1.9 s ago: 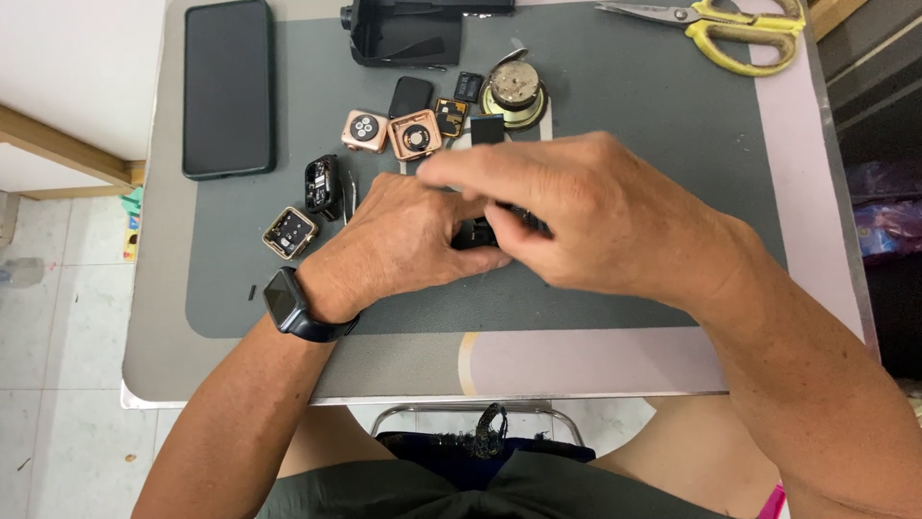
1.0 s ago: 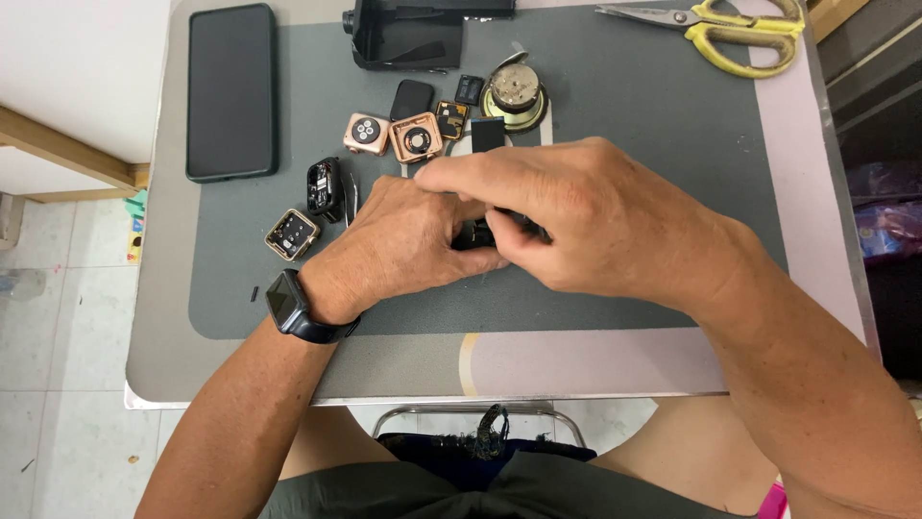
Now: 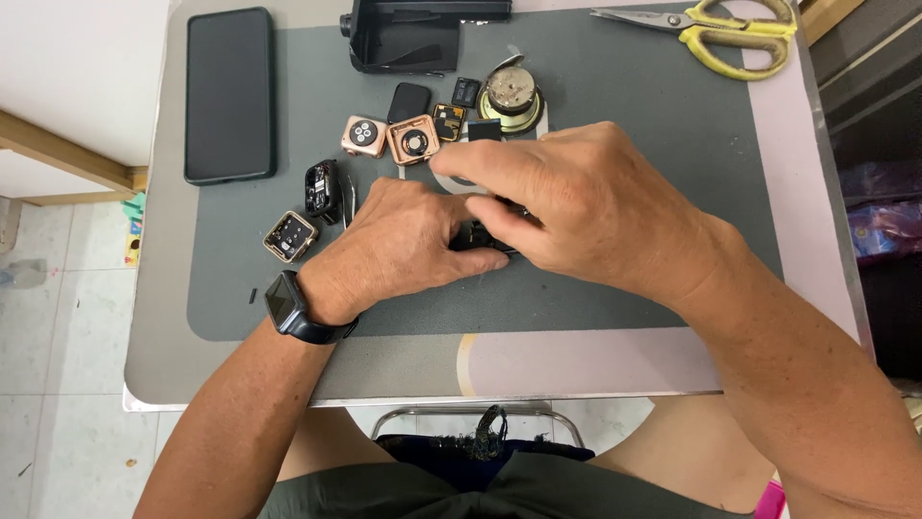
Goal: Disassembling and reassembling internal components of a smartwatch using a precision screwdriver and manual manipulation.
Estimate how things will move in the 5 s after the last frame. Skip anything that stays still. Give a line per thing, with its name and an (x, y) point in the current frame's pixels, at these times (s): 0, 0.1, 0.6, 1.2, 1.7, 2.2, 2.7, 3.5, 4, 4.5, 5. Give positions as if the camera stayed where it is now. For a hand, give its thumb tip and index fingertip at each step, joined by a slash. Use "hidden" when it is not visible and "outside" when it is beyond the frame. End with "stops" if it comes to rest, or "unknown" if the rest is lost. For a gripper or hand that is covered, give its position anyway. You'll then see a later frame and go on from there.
precision screwdriver: (519, 211) (520, 223) (516, 213) (518, 216) (520, 218) (525, 233) (520, 208) (521, 207) (525, 215) (525, 224) (520, 211)
right hand: (491, 176)/(443, 168) (499, 189)/(428, 175) (489, 228)/(435, 141) (480, 183)/(431, 176) (501, 186)/(434, 171) (487, 187)/(427, 183) (492, 176)/(446, 168) (490, 182)/(450, 172) (497, 193)/(435, 175) (496, 187)/(440, 182) (490, 184)/(451, 176)

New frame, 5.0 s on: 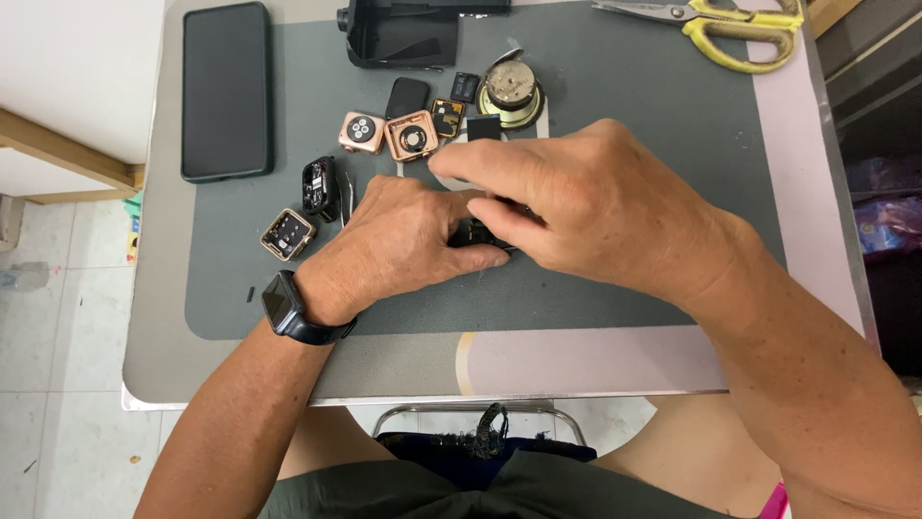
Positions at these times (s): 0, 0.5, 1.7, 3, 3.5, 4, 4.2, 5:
left hand: (495, 250)/(480, 226) (498, 247)/(493, 220) (493, 246)/(474, 226) (418, 435)/(403, 390) (461, 381)/(463, 338) unknown
right hand: (488, 180)/(448, 173) (502, 190)/(436, 176) (492, 188)/(430, 178) (502, 181)/(460, 180) (501, 180)/(457, 176) (500, 174)/(454, 171) (513, 181)/(450, 162) (507, 170)/(444, 162)

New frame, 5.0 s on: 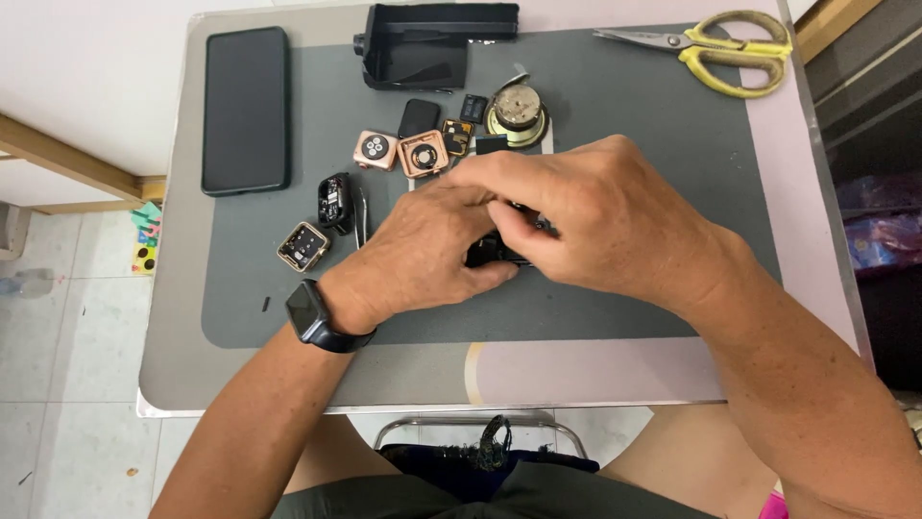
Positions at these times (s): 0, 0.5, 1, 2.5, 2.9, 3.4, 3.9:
precision screwdriver: (533, 218) (537, 221) (540, 213) (538, 242) (539, 236) (535, 224) (536, 239)
left hand: (509, 265)/(515, 227) (512, 257)/(491, 236) (509, 261)/(495, 229) (519, 256)/(481, 240) (521, 259)/(483, 233) (520, 257)/(489, 231) (522, 258)/(485, 238)
right hand: (516, 185)/(457, 177) (505, 189)/(458, 180) (511, 185)/(467, 170) (516, 203)/(442, 195) (504, 194)/(447, 186) (505, 190)/(456, 187) (511, 202)/(443, 194)

